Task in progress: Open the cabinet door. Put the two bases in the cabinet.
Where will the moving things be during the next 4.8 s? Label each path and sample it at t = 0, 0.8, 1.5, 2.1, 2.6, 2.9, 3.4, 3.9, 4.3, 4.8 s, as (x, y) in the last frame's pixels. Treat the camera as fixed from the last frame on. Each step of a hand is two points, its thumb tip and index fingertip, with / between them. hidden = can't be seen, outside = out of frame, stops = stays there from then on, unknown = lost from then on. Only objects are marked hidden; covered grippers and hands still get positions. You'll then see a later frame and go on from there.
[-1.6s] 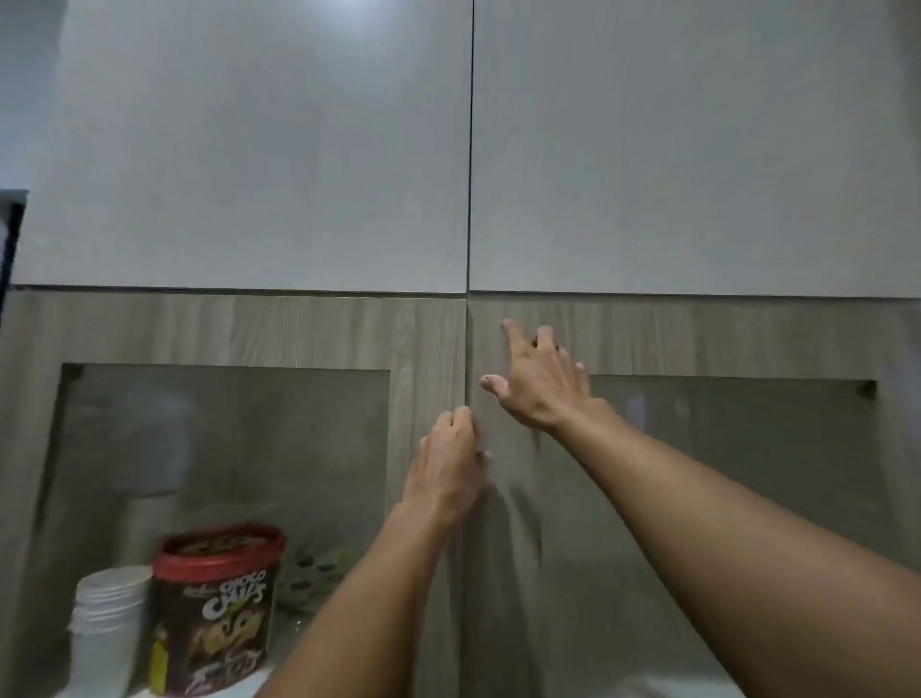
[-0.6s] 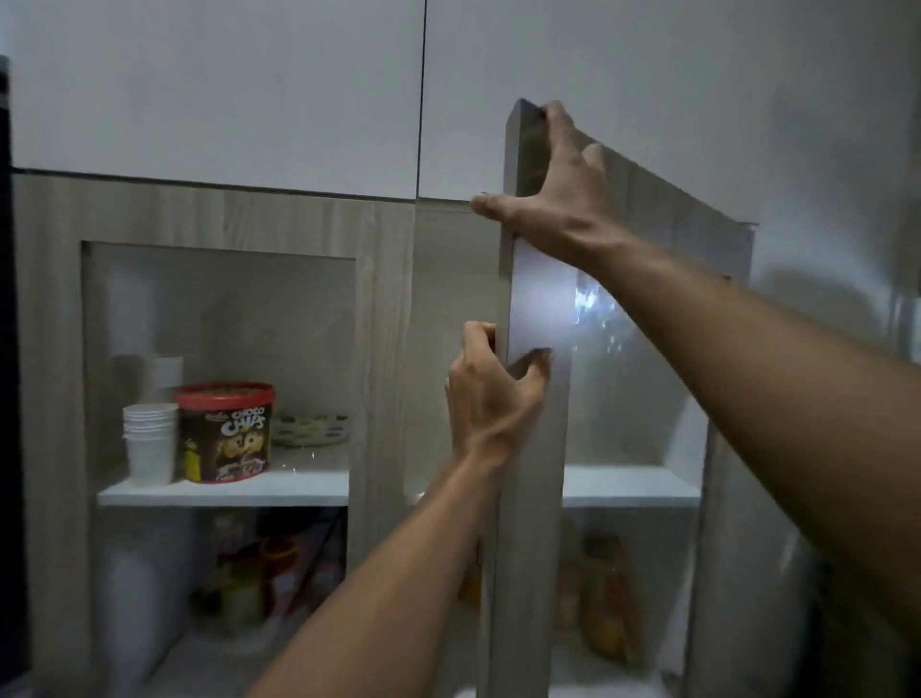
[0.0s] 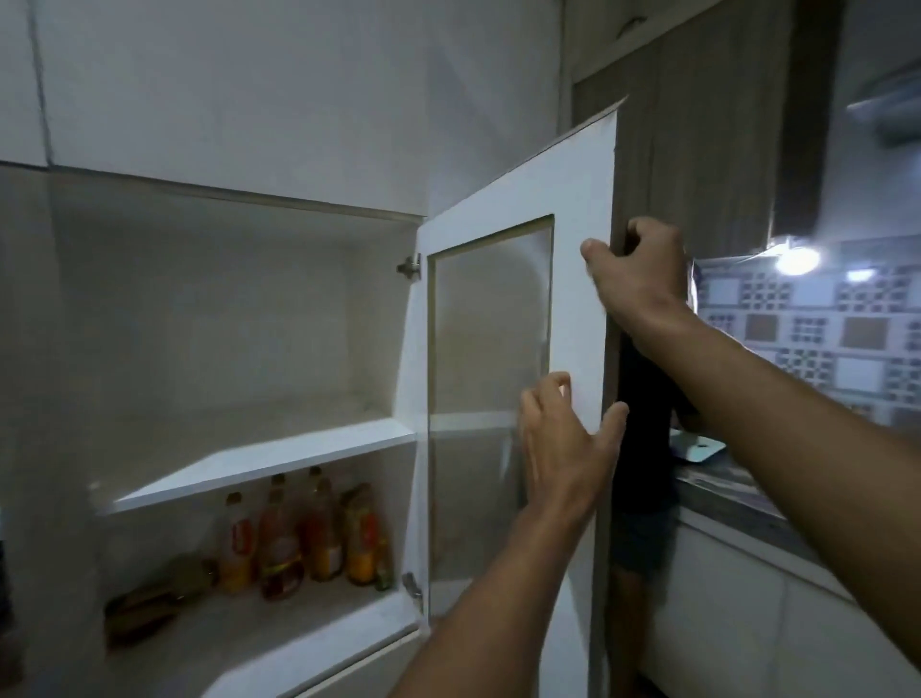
wood-framed glass cabinet door: (507, 432) (548, 430) hidden hidden hidden hidden hidden hidden hidden (460, 388)
round black kettle base: hidden hidden outside outside outside outside outside outside outside (159, 437)
round black kettle base: hidden hidden outside outside outside outside outside outside outside (288, 403)
left hand: (627, 401)/(569, 367) (602, 423)/(574, 376) (102, 512)/(20, 475) outside outside outside outside outside outside (220, 467)/(147, 424)
right hand: (589, 241)/(601, 261) (633, 321)/(641, 297) (159, 473)/(170, 435) outside outside outside outside outside outside (252, 450)/(295, 392)

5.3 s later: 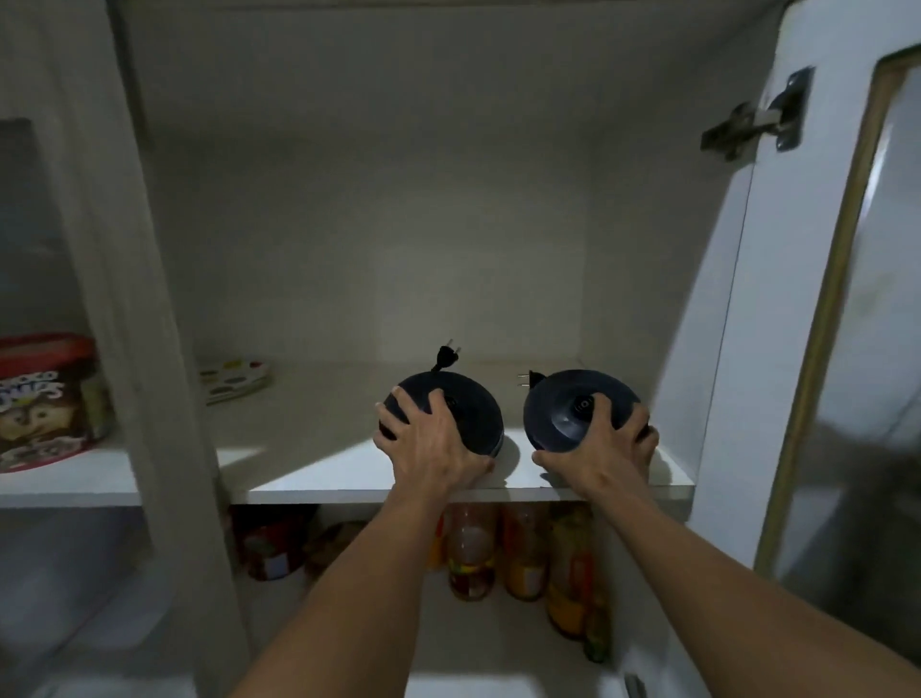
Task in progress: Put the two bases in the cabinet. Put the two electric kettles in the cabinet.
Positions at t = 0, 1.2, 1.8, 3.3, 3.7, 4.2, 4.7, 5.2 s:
round black kettle base: (442, 414) (454, 397) (445, 409) (445, 409) (445, 409) (445, 409) (445, 409) hidden
round black kettle base: (583, 412) (534, 393) (542, 405) (542, 405) (542, 405) (542, 405) (542, 405) hidden
steel electric kettle with silver-rimmed lid: hidden hidden hidden hidden hidden hidden outside (555, 494)
left hand: (495, 456)/(437, 391) (492, 413)/(438, 384) (376, 435)/(334, 389) unknown
right hand: (533, 454)/(596, 397) (497, 411)/(539, 385) (432, 428)/(460, 389) unknown

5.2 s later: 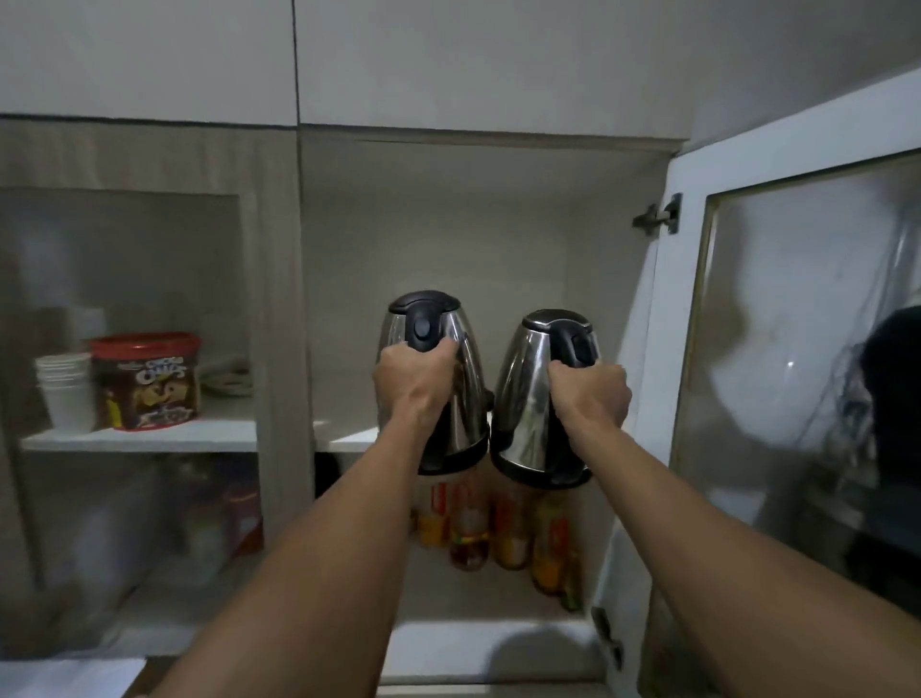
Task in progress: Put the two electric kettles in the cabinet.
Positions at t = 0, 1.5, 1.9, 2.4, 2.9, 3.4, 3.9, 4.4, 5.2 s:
steel electric kettle with black lid: (432, 381) (468, 345) (470, 346) (468, 346) (462, 347) (463, 341) (466, 339) (466, 338) (459, 340)
steel electric kettle with silver-rimmed lid: (547, 399) (530, 349) (534, 349) (532, 352) (525, 352) (520, 344) stops
left hand: (449, 340)/(452, 364) (480, 324)/(480, 337) (486, 370)/(455, 364) (489, 376)/(449, 353) (470, 375)/(440, 349) (468, 370)/(441, 343) (469, 365)/(443, 344) (472, 376)/(440, 348) (406, 367)/(380, 320)
right hand: (559, 365)/(570, 370) (532, 327)/(537, 335) (533, 342)/(544, 336) (517, 389)/(548, 390) (520, 385)/(541, 379) (517, 375)/(537, 364) (516, 370)/(534, 361) (517, 377)/(537, 374) (431, 377)/(454, 352)

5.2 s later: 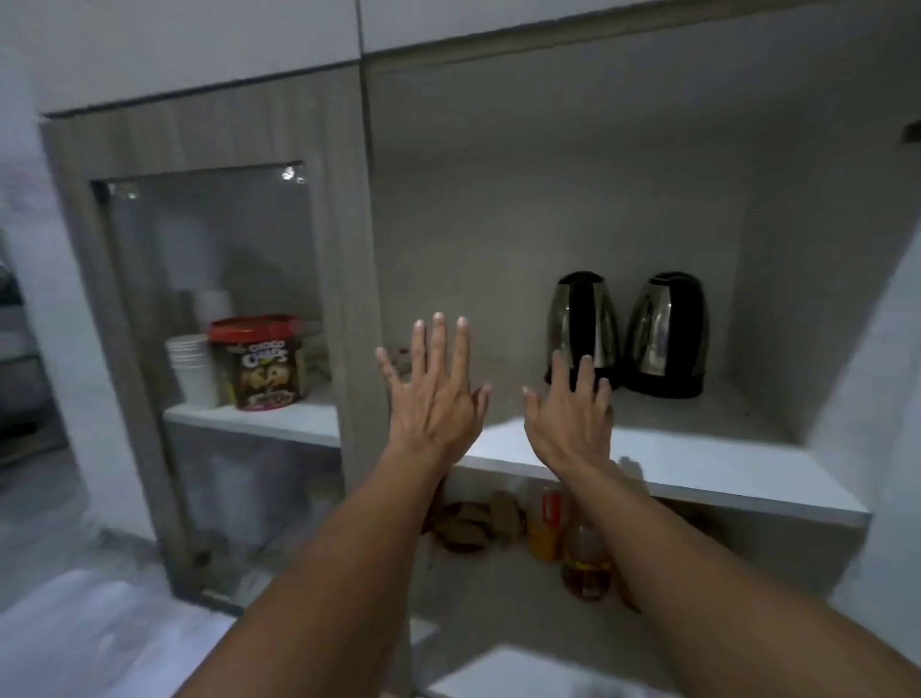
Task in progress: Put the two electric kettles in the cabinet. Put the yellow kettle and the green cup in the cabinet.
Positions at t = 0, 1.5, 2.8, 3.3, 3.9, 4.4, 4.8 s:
yellow plastic pitcher: hidden hidden hidden outside (661, 380) (547, 356) (516, 326)
translucent green lidded cup: hidden hidden hidden outside (482, 377) (462, 353) (462, 330)

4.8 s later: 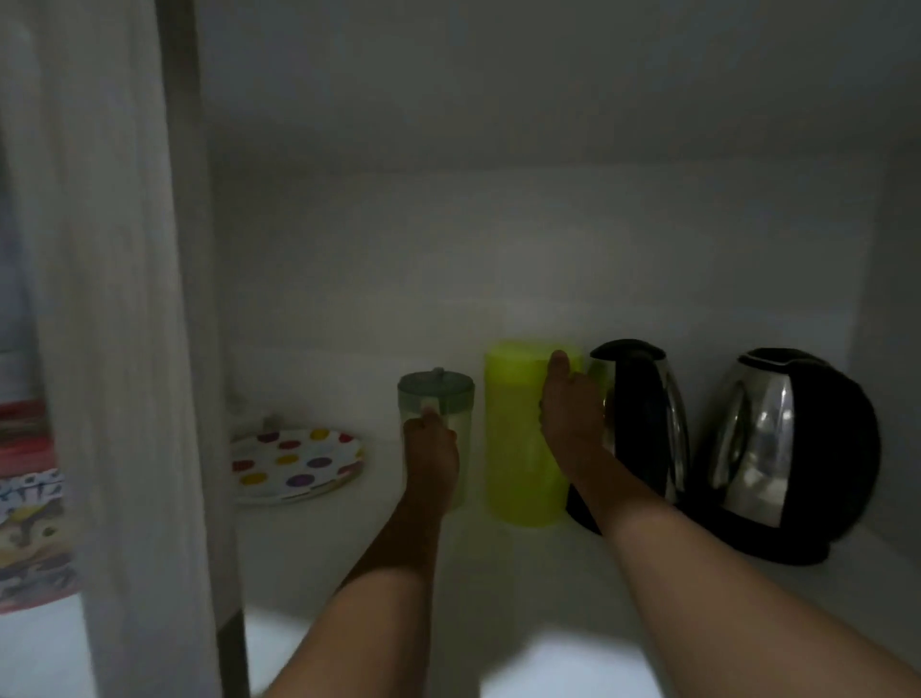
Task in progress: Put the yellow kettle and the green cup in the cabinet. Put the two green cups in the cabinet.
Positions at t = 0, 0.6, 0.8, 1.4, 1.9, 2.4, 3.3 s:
translucent green lidded cup: (436, 432) (439, 411) (439, 411) (439, 411) hidden hidden hidden
left hand: (426, 415)/(446, 427) (424, 383)/(397, 410) (449, 396)/(409, 392) outside unknown
right hand: (560, 349)/(544, 391) (553, 352)/(582, 373) (562, 376)/(591, 392) outside/(470, 503) unknown

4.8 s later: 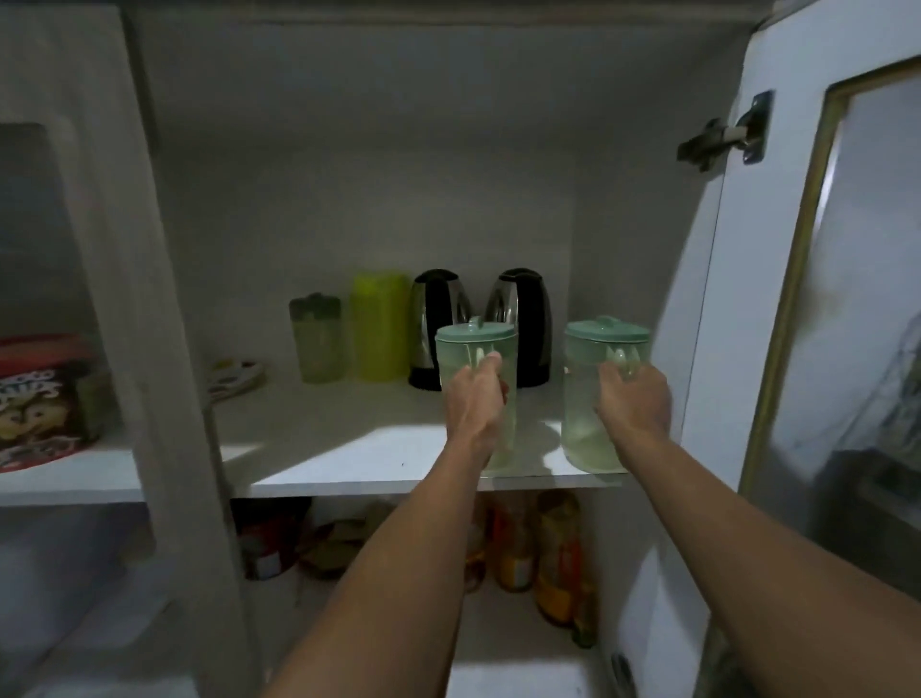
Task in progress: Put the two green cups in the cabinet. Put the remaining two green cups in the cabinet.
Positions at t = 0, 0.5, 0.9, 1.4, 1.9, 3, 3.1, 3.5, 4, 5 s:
translucent green lidded cup: (478, 391) (489, 340) (495, 333) (496, 345) stops
translucent green lidded cup: (604, 393) (574, 346) (569, 339) (578, 348) stops
left hand: (492, 354)/(503, 380) (506, 326)/(508, 345) (521, 314)/(522, 330) (463, 345)/(430, 312) outside unknown
right hand: (608, 363)/(605, 374) (574, 330)/(574, 349) (557, 334)/(582, 342) (517, 342)/(549, 318) outside unknown

